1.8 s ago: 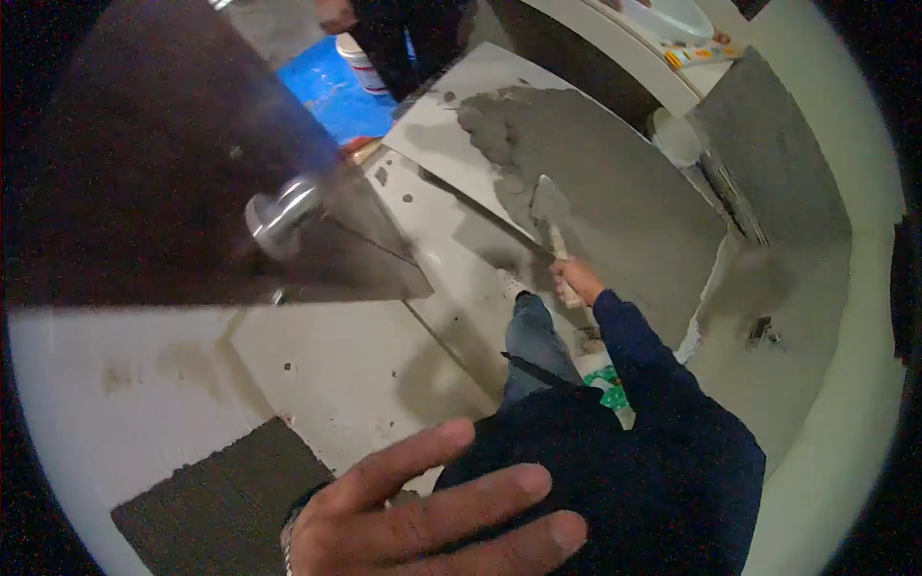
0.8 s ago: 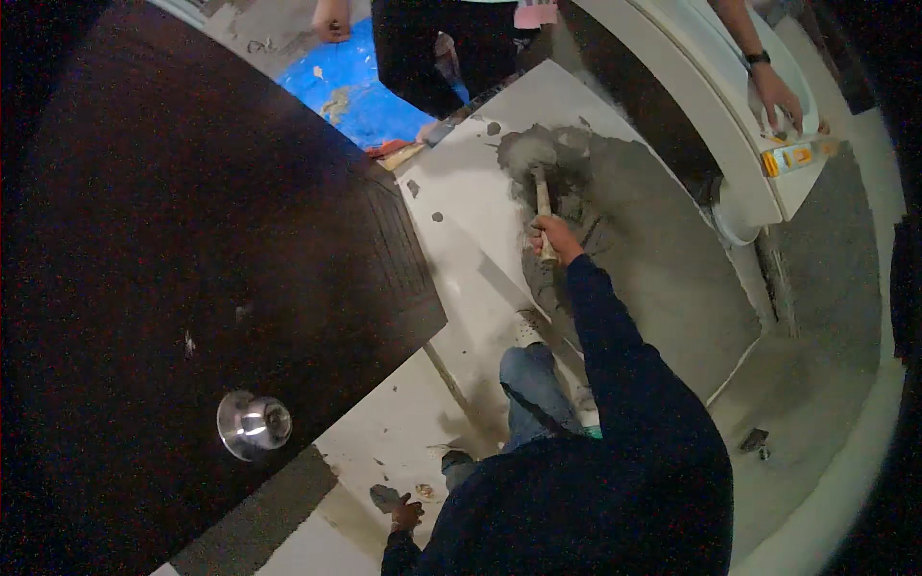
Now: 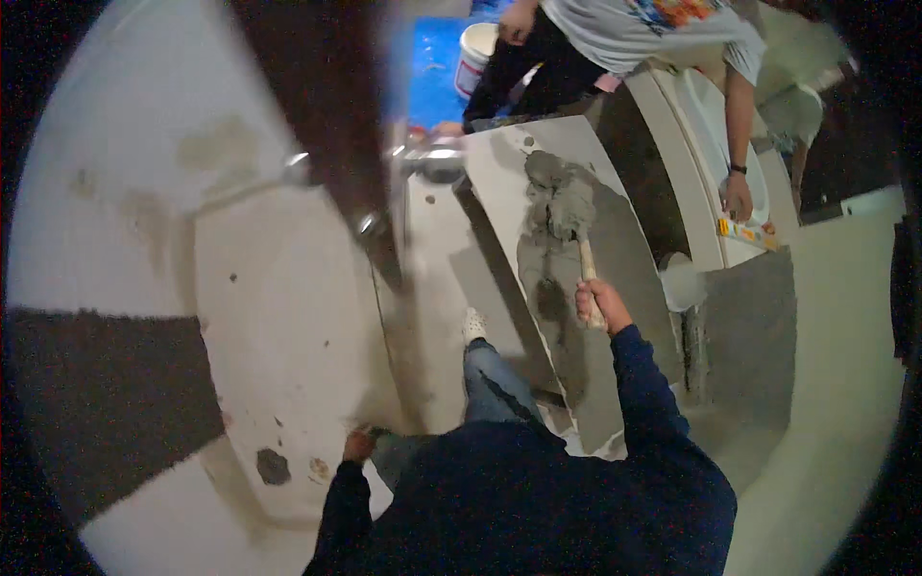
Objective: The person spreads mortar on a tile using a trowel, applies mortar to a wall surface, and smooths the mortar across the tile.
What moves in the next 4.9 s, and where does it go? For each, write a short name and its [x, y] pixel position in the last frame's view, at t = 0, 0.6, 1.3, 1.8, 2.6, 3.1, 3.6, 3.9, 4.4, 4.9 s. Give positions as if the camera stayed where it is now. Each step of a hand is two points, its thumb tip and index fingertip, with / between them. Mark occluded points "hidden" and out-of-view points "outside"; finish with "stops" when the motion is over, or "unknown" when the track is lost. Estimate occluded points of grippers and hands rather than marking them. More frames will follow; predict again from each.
wooden-handled trowel: [583, 248] [399, 387] [291, 448] [288, 451] [401, 328] [604, 264] [578, 208] [578, 203] [583, 169] [598, 181]
left hand: [375, 436]/[377, 429] [424, 431]/[411, 434] [386, 443]/[385, 446] [394, 442]/[393, 446] [365, 414]/[345, 407] [359, 388]/[351, 386] [382, 425]/[379, 420] [373, 408]/[375, 403] [366, 410]/[374, 405] [383, 414]/[377, 409]
right hand: [585, 285]/[583, 287] [456, 399]/[451, 395] [304, 441]/[294, 439] [298, 443]/[293, 438] [455, 345]/[457, 337] [587, 293]/[588, 295] [554, 228]/[555, 234] [557, 218]/[556, 224] [569, 185]/[569, 191] [585, 209]/[586, 211]

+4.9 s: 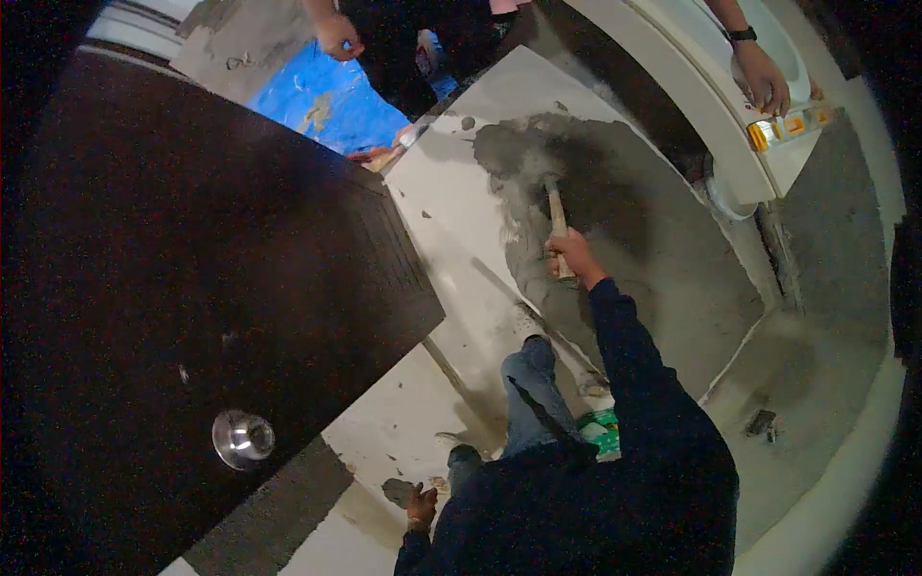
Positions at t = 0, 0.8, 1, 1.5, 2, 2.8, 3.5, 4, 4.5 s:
wooden-handled trowel: [553, 196] [440, 456] [388, 483] [390, 509] [405, 520] [393, 442] [603, 140] [585, 192] [546, 186]
left hand: [434, 493]/[429, 489] [457, 476]/[452, 474] [464, 486]/[462, 487] [452, 496]/[453, 497] [452, 499]/[458, 498] [439, 474]/[429, 470] [420, 486]/[406, 479] [415, 459]/[411, 453] [417, 499]/[410, 490]
right hand: [550, 243]/[554, 241] [492, 501]/[490, 486] [419, 503]/[412, 487] [393, 499]/[387, 498] [406, 509]/[400, 506] [425, 436]/[424, 427] [597, 182]/[601, 181] [611, 246]/[619, 227] [544, 228]/[553, 232]

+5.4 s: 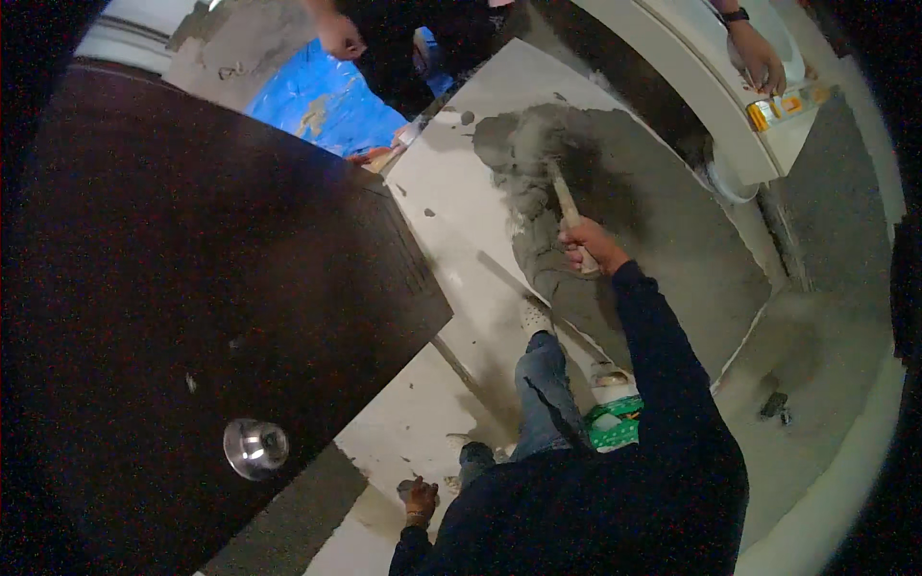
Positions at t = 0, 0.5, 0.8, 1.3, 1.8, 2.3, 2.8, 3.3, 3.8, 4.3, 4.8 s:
wooden-handled trowel: [558, 181] [508, 412] [444, 464] [410, 497] [436, 505] [428, 486] [413, 432] hidden hidden hidden hidden
left hand: [434, 493]/[437, 489] [444, 492]/[429, 485] [493, 472]/[482, 473] [478, 486]/[481, 489] [491, 480]/[497, 480] [487, 476]/[491, 474] [466, 480]/[463, 476] [485, 519]/[478, 513] [507, 524]/[499, 517] [508, 533]/[500, 526] [526, 552]/[516, 544]
right hand: [563, 238]/[570, 235] [549, 468]/[547, 458] [491, 494]/[488, 484] [417, 486]/[411, 482] [441, 492]/[436, 487] [443, 475]/[437, 470] [459, 459]/[467, 444] [491, 439]/[495, 418] [514, 431]/[520, 413] [552, 444]/[560, 429] [623, 490]/[629, 478]

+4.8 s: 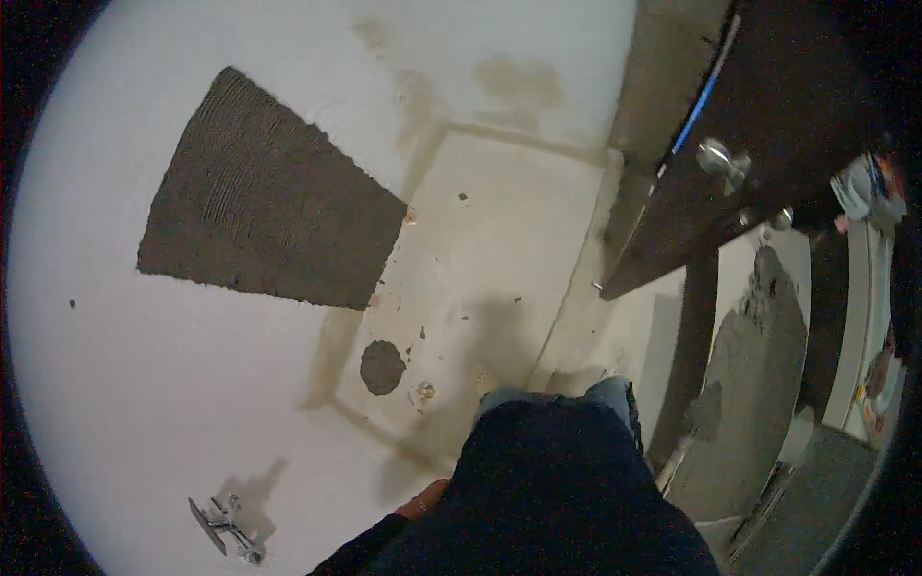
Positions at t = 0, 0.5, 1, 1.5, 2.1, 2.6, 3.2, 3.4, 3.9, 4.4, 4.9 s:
wooden-handled trowel: hidden [740, 397] [723, 429] [770, 337] [780, 324] [798, 324] [782, 360] [779, 337] [799, 334] [792, 386] [795, 316]
left hand: [443, 489]/[437, 475] [423, 451]/[423, 434] [537, 302]/[544, 270] [677, 249]/[646, 251] [656, 268]/[630, 246] [638, 258]/[610, 231] [648, 309]/[633, 291] [639, 293]/[625, 293] [628, 300]/[622, 298] [643, 294]/[633, 293] [637, 304]/[626, 298]
right hand: [648, 475]/[648, 473] [712, 421]/[718, 425] [706, 436]/[695, 444] [768, 364]/[767, 366] [778, 330]/[773, 319] [799, 330]/[797, 331] [768, 360]/[774, 357] [762, 334]/[771, 332] [791, 341]/[789, 344] [790, 396]/[777, 400] [791, 328]/[780, 318]

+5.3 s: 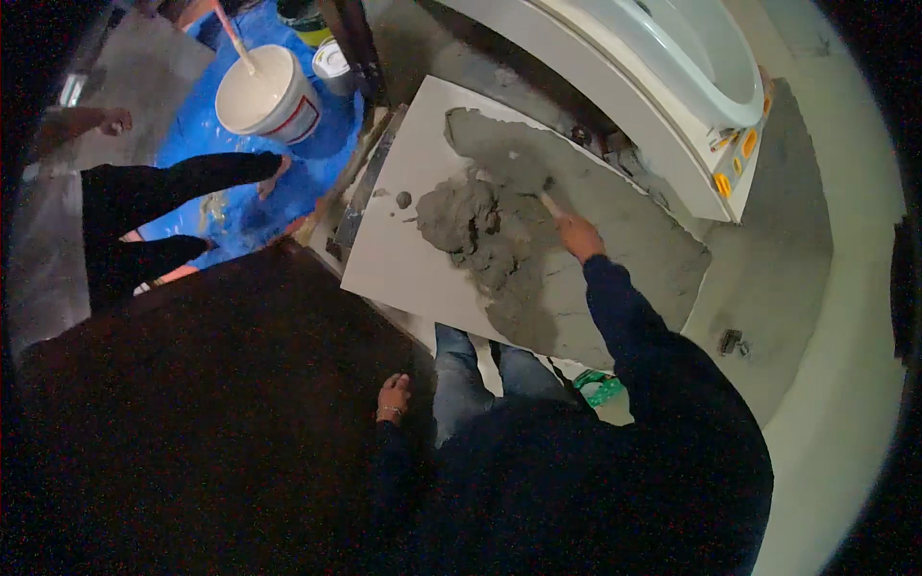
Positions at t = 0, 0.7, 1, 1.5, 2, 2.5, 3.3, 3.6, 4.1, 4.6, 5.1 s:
wooden-handled trowel: [543, 197] [549, 207] [501, 200] [458, 175] [493, 130] [514, 181] [534, 177] [515, 196] [468, 121] [468, 120] [503, 175]
left hand: [408, 379]/[404, 379] [405, 378]/[401, 377] [414, 380]/[412, 375] [403, 381]/[398, 380] [407, 372]/[405, 372] [403, 374]/[400, 376] [416, 389]/[420, 390] [444, 423]/[448, 425] [430, 532]/[409, 529] [415, 534]/[404, 527] [420, 521]/[415, 524]
right hand: [556, 222]/[560, 218] [549, 224]/[547, 224] [505, 213]/[486, 219] [494, 187]/[500, 178] [515, 155]/[522, 153] [518, 195]/[502, 201] [546, 201]/[550, 200] [519, 209]/[504, 223] [482, 127]/[474, 146] [480, 129]/[489, 138] [531, 192]/[537, 185]

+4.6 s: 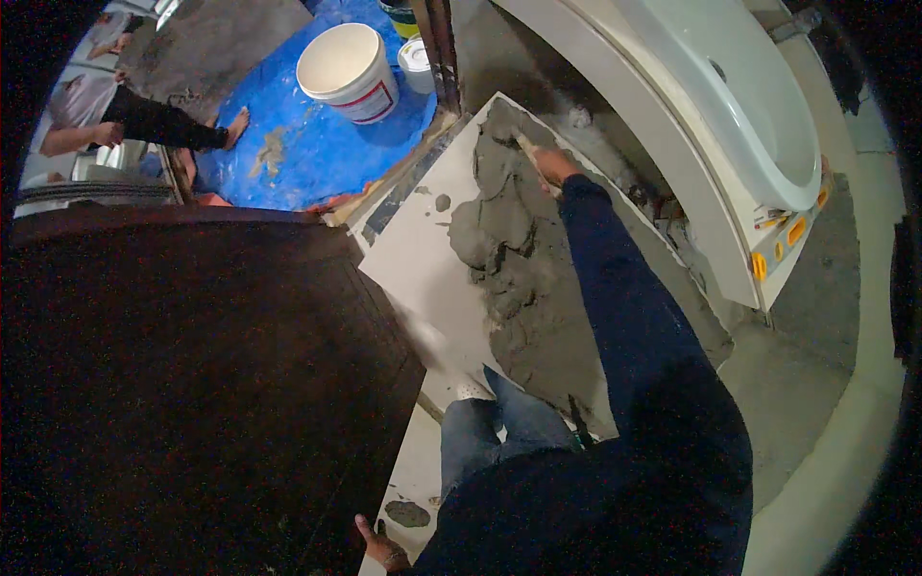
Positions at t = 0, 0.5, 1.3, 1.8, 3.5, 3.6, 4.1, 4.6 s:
wooden-handled trowel: [520, 138] [540, 200] [502, 192] [471, 206] [565, 247] [520, 236] [600, 299] [594, 355]
left hand: [361, 526]/[353, 516] [370, 514]/[365, 516] [357, 520]/[361, 512] [362, 517]/[376, 515] [370, 518]/[347, 512] [367, 519]/[346, 511] [362, 519]/[360, 516] [356, 526]/[387, 519]
right hand: [529, 150]/[536, 161] [564, 223]/[571, 218] [514, 211]/[517, 209] [499, 217]/[508, 207] [581, 277]/[584, 268] [539, 260]/[545, 249] [601, 316]/[599, 316] [600, 388]/[607, 375]

